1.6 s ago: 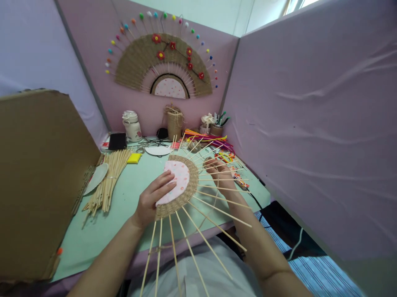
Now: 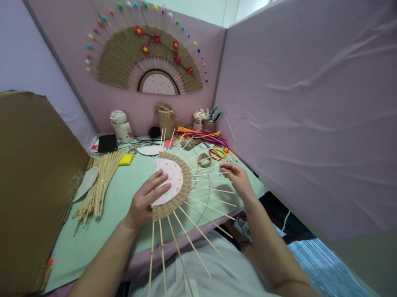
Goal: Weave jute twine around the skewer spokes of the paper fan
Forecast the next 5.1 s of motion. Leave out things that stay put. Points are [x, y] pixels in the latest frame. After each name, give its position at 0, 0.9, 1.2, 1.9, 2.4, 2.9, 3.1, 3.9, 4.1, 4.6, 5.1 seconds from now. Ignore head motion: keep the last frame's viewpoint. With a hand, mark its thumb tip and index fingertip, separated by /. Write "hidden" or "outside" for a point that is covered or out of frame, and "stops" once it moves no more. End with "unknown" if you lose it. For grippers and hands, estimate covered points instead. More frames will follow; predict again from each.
floral hot glue gun: hidden [244, 151] [221, 157] [214, 155] stops
right hand: [222, 167]/[220, 166] [238, 157]/[242, 161] [221, 166]/[225, 170] [210, 166]/[220, 168] [209, 167]/[220, 169] [208, 164]/[222, 170] stops

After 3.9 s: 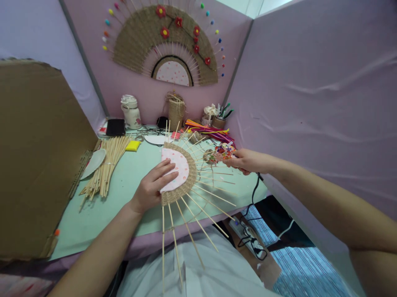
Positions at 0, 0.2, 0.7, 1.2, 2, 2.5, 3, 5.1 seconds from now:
floral hot glue gun: [225, 151] [224, 151] [224, 151] [224, 151] [224, 152] [227, 149] [239, 167] [240, 174]
right hand: [220, 160]/[230, 168] [220, 161]/[231, 167] [220, 161]/[234, 167] [220, 161]/[233, 167] [220, 161]/[234, 167] [223, 158]/[234, 163] [240, 169]/[241, 171] [208, 158]/[209, 161]

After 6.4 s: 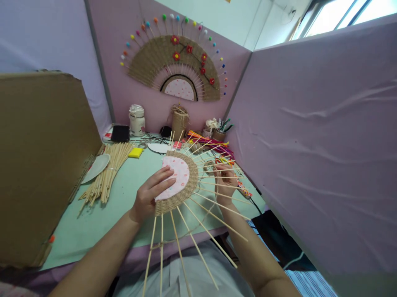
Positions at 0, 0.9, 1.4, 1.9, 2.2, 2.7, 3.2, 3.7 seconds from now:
paper fan with skewer spokes: [185, 181] [185, 181] [183, 178] [163, 165] [153, 158] [151, 157] [163, 165] [167, 170]
floral hot glue gun: [243, 189] [243, 189] [243, 189] [243, 189] [243, 189] [243, 189] [236, 181] [239, 183]
jute twine strand: [216, 185] [217, 183] [214, 182] [200, 178] [200, 175] [199, 185] stops
right hand: [214, 168]/[214, 168] [214, 166]/[217, 164] [209, 162]/[210, 164] [204, 155]/[204, 156] [200, 154]/[200, 154] [199, 178]/[198, 171] [233, 185]/[239, 179] [239, 186]/[239, 183]

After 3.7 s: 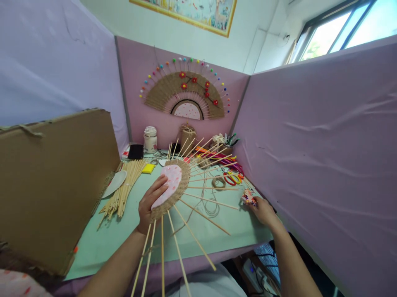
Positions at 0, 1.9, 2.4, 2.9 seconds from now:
paper fan with skewer spokes: [176, 184] [176, 184] [174, 184] [162, 180]
floral hot glue gun: [249, 198] hidden [218, 170] [209, 163]
left hand: [168, 200]/[169, 185] [169, 204]/[169, 187] [170, 201]/[169, 185] [164, 188]/[161, 182]

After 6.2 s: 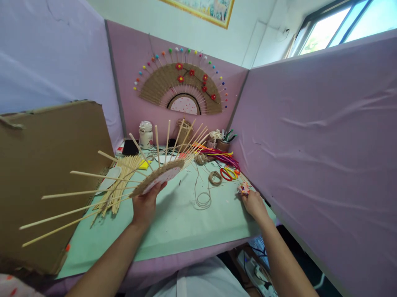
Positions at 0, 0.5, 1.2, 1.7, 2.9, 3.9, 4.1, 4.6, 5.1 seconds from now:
paper fan with skewer spokes: [158, 175] [178, 183] [190, 192] stops
floral hot glue gun: [245, 190] [250, 197] stops
jute twine strand: [202, 196] [202, 196] [215, 195] [216, 194] [224, 179] [221, 188] [213, 190] [212, 194] [213, 196]
left hand: [161, 183]/[156, 177] [172, 196]/[172, 184] [178, 211]/[181, 192] [177, 210]/[181, 192] [176, 212]/[182, 193] [178, 212]/[182, 194] [178, 208]/[180, 190] stops
right hand: [244, 194]/[248, 194] [211, 175]/[210, 169] [215, 171]/[216, 175] [217, 168]/[218, 172] [236, 163]/[237, 160] [211, 171]/[213, 169] [221, 175]/[219, 173] [213, 171]/[214, 174] [214, 171]/[214, 172]

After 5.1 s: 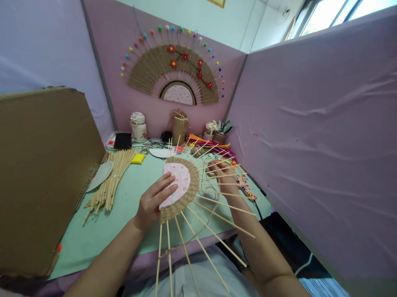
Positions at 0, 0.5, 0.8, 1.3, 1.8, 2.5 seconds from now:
left hand: [175, 204]/[178, 186] [177, 205]/[179, 187] [176, 205]/[178, 187] [176, 200]/[175, 183] [176, 196]/[178, 181] [167, 179]/[164, 167]
right hand: [210, 163]/[210, 164] [211, 163]/[211, 164] [210, 163]/[210, 166] [212, 172]/[210, 171] [226, 170]/[207, 171] [216, 169]/[198, 167]

